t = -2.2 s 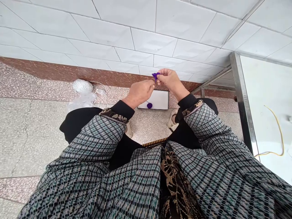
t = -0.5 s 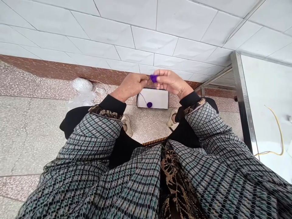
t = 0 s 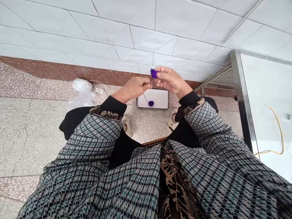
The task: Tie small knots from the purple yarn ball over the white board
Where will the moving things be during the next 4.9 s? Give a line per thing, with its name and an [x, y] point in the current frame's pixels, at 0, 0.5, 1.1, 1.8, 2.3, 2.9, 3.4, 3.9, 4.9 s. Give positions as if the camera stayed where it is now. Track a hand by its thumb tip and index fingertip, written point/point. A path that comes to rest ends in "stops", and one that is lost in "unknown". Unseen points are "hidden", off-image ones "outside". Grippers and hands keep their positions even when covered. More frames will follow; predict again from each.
purple yarn bundle: [154, 74] [156, 70] [153, 76] [150, 91] [152, 93] [152, 95] [152, 94] [150, 72] [153, 82]
right hand: [148, 77]/[154, 76] [148, 71]/[155, 73] [148, 79]/[155, 77] [148, 91]/[152, 86] [152, 93]/[152, 89] [151, 95]/[153, 90] [151, 95]/[152, 91] [144, 71]/[153, 75] [150, 86]/[153, 82]

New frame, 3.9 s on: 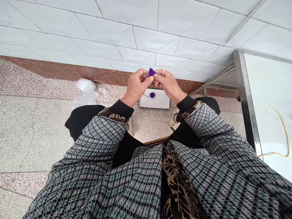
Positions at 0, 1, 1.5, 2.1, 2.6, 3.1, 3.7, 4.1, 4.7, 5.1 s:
purple yarn bundle: [152, 72] [155, 82] [156, 74] [157, 74] [161, 67] [152, 87] [152, 82] [156, 89] [155, 87] [152, 87]
left hand: [151, 79]/[149, 78] [152, 88]/[153, 91] [154, 85]/[155, 90] [154, 90]/[154, 94] [153, 89]/[152, 93] [144, 81]/[146, 85] [146, 82]/[147, 86] [153, 88]/[152, 92] [154, 96]/[155, 100] [145, 84]/[146, 88]
right hand: [146, 71]/[156, 75] [153, 86]/[155, 82] [150, 78]/[156, 76] [152, 78]/[157, 76] [153, 71]/[159, 70] [150, 91]/[151, 85] [149, 85]/[153, 81] [153, 91]/[153, 86] [153, 92]/[153, 86] [149, 92]/[151, 87]

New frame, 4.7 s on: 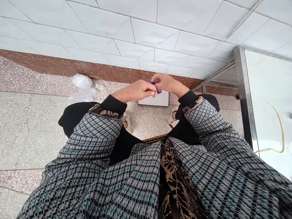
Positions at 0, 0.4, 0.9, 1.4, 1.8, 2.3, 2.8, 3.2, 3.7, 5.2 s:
purple yarn bundle: [153, 83] [151, 84] [150, 89] [152, 89] [154, 77] [159, 62] [154, 70] [151, 91] [155, 73] [151, 79]
left hand: [153, 93]/[153, 97] [143, 81]/[145, 85] [147, 81]/[147, 85] [148, 82]/[150, 87] [153, 92]/[152, 96] [151, 88]/[151, 92] [144, 80]/[145, 84] [149, 85]/[150, 89] [156, 94]/[153, 98] [144, 77]/[147, 82]
right hand: [152, 88]/[152, 82] [148, 89]/[150, 83] [150, 93]/[150, 87] [151, 93]/[151, 86] [149, 79]/[154, 75] [152, 62]/[158, 64] [148, 74]/[154, 70] [151, 95]/[150, 89] [151, 76]/[157, 72] [146, 83]/[152, 76]

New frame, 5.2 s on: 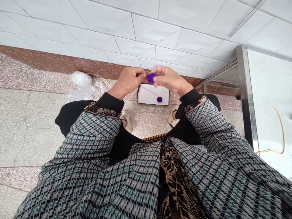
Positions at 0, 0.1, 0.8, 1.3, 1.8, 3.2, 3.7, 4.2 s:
purple yarn bundle: [151, 78] [156, 64] [156, 74] [156, 67] [155, 67] [159, 64] [155, 68] [155, 70]
right hand: [146, 82]/[152, 74] [147, 69]/[157, 65] [152, 76]/[155, 70] [152, 70]/[155, 67] [150, 71]/[154, 66] [153, 67]/[160, 66] [150, 69]/[157, 68] [149, 71]/[156, 68]

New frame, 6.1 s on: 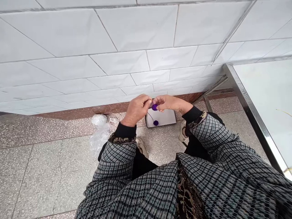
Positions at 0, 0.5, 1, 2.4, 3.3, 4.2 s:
purple yarn bundle: [155, 107] [157, 100] [152, 96] [155, 100] [154, 96] [154, 95]
left hand: [150, 100]/[150, 105] [159, 110]/[157, 115] [160, 114]/[159, 118] [155, 108]/[154, 112] [156, 109]/[153, 114] [154, 105]/[152, 109]
right hand: [156, 110]/[154, 106] [156, 103]/[157, 99] [150, 98]/[154, 94] [155, 103]/[156, 98] [153, 98]/[154, 95] [151, 99]/[154, 94]

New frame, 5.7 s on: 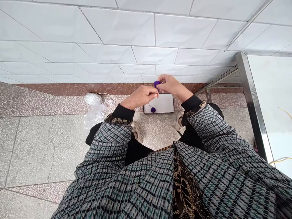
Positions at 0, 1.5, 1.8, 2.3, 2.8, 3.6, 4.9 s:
purple yarn bundle: [157, 84] [154, 90] [158, 75] [154, 97] [155, 91] [158, 74] [158, 74]
left hand: [156, 95]/[156, 98] [147, 84]/[148, 88] [156, 95]/[155, 99] [148, 85]/[149, 89] [152, 89]/[153, 93] [151, 87]/[152, 92] [158, 99]/[157, 102]
right hand: [155, 89]/[156, 83] [153, 95]/[152, 90] [152, 74]/[158, 74] [157, 101]/[154, 96] [153, 96]/[155, 88] [151, 75]/[157, 72] [153, 75]/[158, 70]

